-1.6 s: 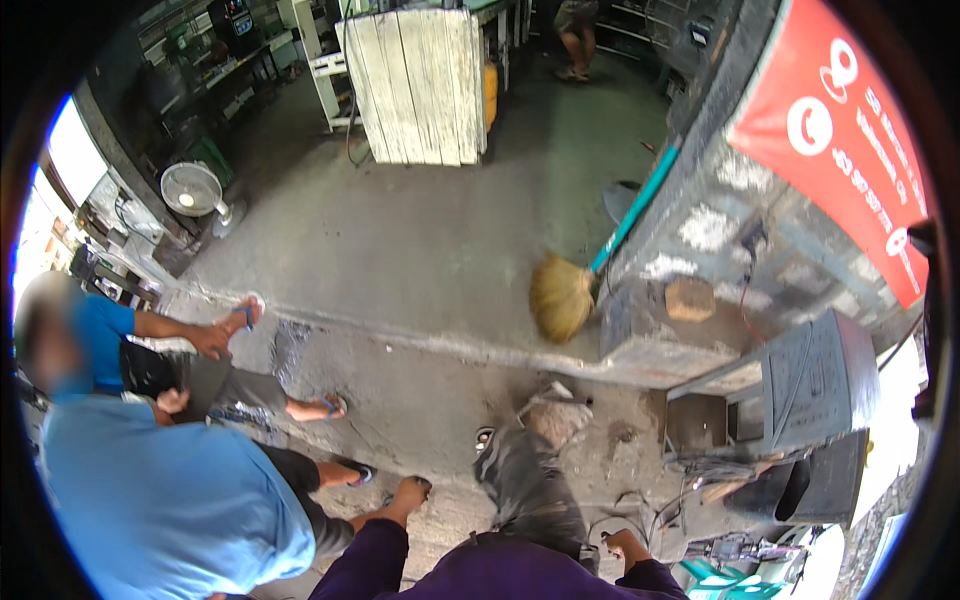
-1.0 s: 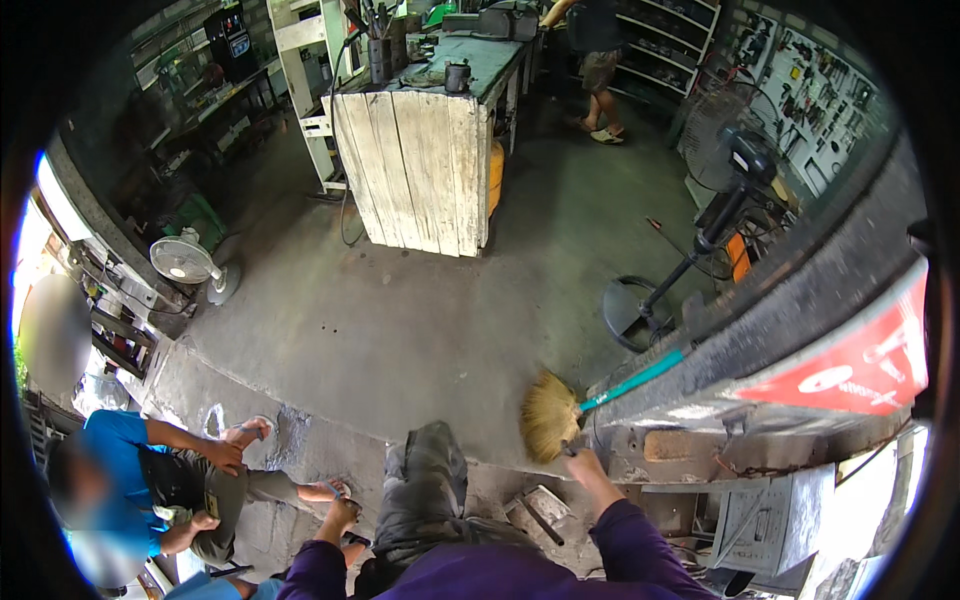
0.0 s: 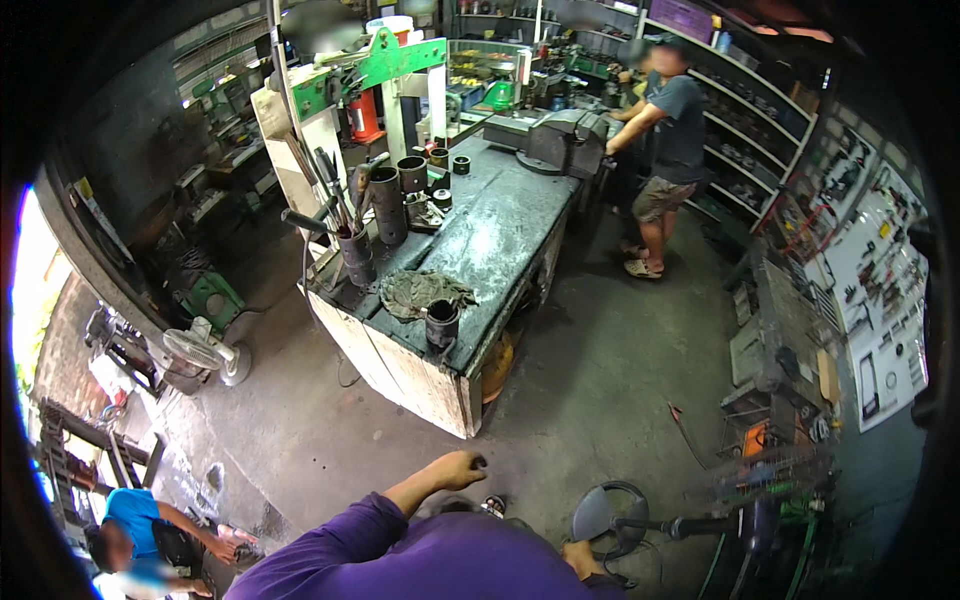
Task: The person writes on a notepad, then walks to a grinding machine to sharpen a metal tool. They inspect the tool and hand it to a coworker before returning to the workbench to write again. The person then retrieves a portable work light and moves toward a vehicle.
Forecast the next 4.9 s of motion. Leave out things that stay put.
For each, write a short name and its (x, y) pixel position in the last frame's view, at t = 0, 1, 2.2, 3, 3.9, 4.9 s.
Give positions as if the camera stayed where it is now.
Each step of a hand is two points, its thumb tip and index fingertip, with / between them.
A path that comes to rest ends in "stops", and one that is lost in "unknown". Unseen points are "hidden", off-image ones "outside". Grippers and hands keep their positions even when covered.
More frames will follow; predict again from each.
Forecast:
small dark metal tool: (556, 567) (654, 429) (738, 351) (685, 287) (672, 309) hidden
left hand: (483, 472)/(479, 463) (651, 284)/(644, 286) (743, 276)/(740, 277) (769, 352)/(767, 353) (767, 302)/(765, 302) (712, 234)/(711, 238)
right hand: (562, 542)/(564, 549) (650, 426)/(650, 435) (732, 343)/(728, 347) (688, 285)/(687, 284) (675, 308)/(672, 305) (746, 320)/(743, 320)

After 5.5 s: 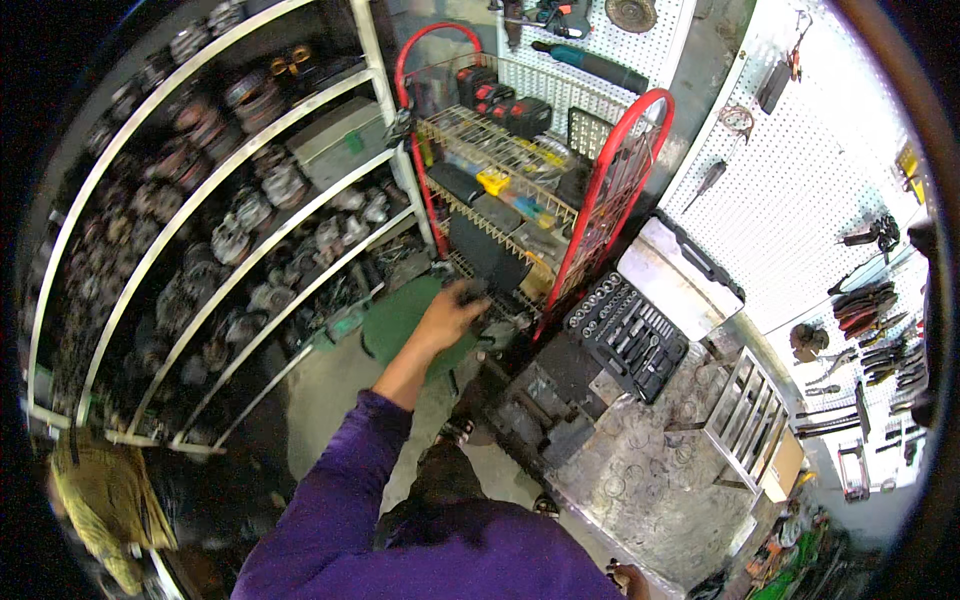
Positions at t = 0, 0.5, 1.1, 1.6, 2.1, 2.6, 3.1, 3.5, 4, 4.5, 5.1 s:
black cordless LED work light: (585, 153) (605, 171) (549, 146) (527, 328) (602, 498) outside outside outside outside hidden hidden
small dark metal tool: hidden hidden hidden (560, 398) (611, 553) outside outside outside hidden hidden hidden
left hand: (488, 302)/(480, 289) (599, 206)/(587, 174) (543, 169)/(539, 140) (476, 336)/(546, 339) (588, 504)/(607, 488) outside outside unknown
right hand: (602, 566)/(597, 571) (517, 560)/(516, 571) (508, 553)/(505, 564) (526, 404)/(564, 377) (596, 563)/(616, 522) outside outside outside outside unknown

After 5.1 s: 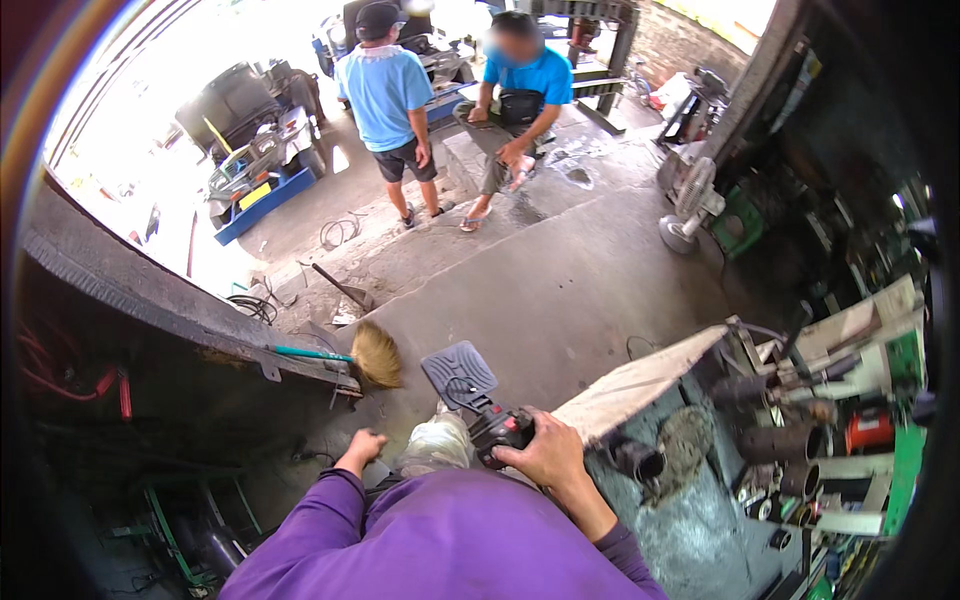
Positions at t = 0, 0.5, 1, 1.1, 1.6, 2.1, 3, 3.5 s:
black cordless LED work light: (480, 406) (463, 270) (402, 183) (381, 169) (339, 167) (324, 168) (351, 162) (364, 161)
left hand: (384, 441)/(380, 442) (343, 332)/(341, 334) (344, 385)/(345, 389) (338, 356)/(340, 368) (294, 228)/(297, 232) (292, 236)/(294, 241) (278, 246)/(280, 251) (309, 240)/(308, 243)
right hand: (498, 452)/(526, 410) (475, 294)/(500, 269) (419, 187)/(431, 175) (397, 170)/(405, 159) (349, 163)/(354, 156) (328, 165)/(337, 159) (348, 164)/(362, 160) (363, 161)/(375, 160)

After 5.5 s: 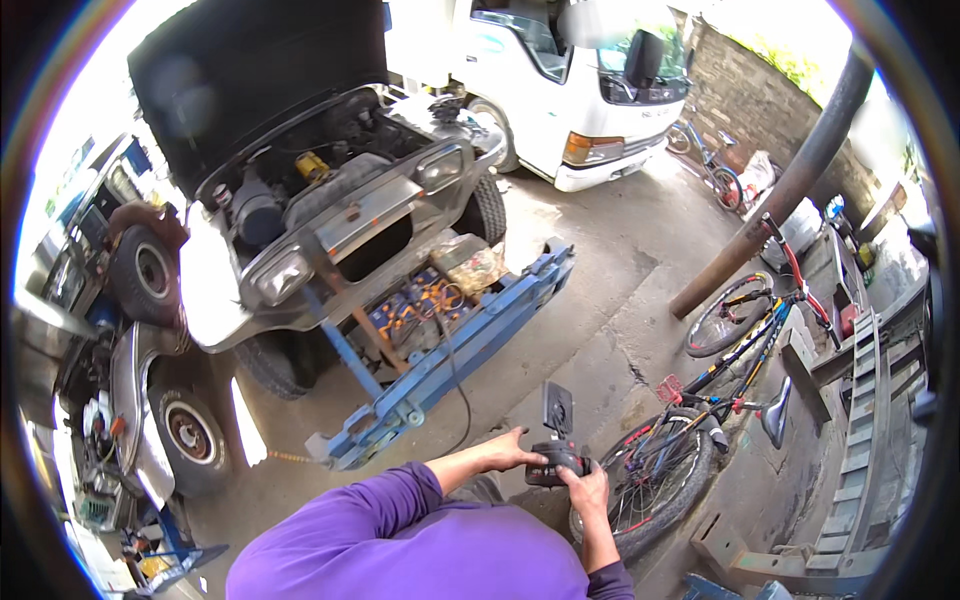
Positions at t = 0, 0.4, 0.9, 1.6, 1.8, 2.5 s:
black cordless LED work light: (557, 439) (604, 327) (632, 252) (598, 180) (583, 172) (532, 119)
small dark metal tool: hidden hidden (659, 269) (623, 180) (597, 161) (536, 96)
left hand: (536, 469)/(518, 441) (626, 344)/(602, 340) (643, 259)/(632, 261) (604, 184)/(601, 186) (592, 176)/(583, 175) (551, 129)/(527, 132)
right hand: (557, 479)/(580, 471) (610, 359)/(626, 351) (656, 270)/(650, 271) (621, 172)/(616, 180) (599, 150)/(588, 162) (532, 102)/(529, 102)

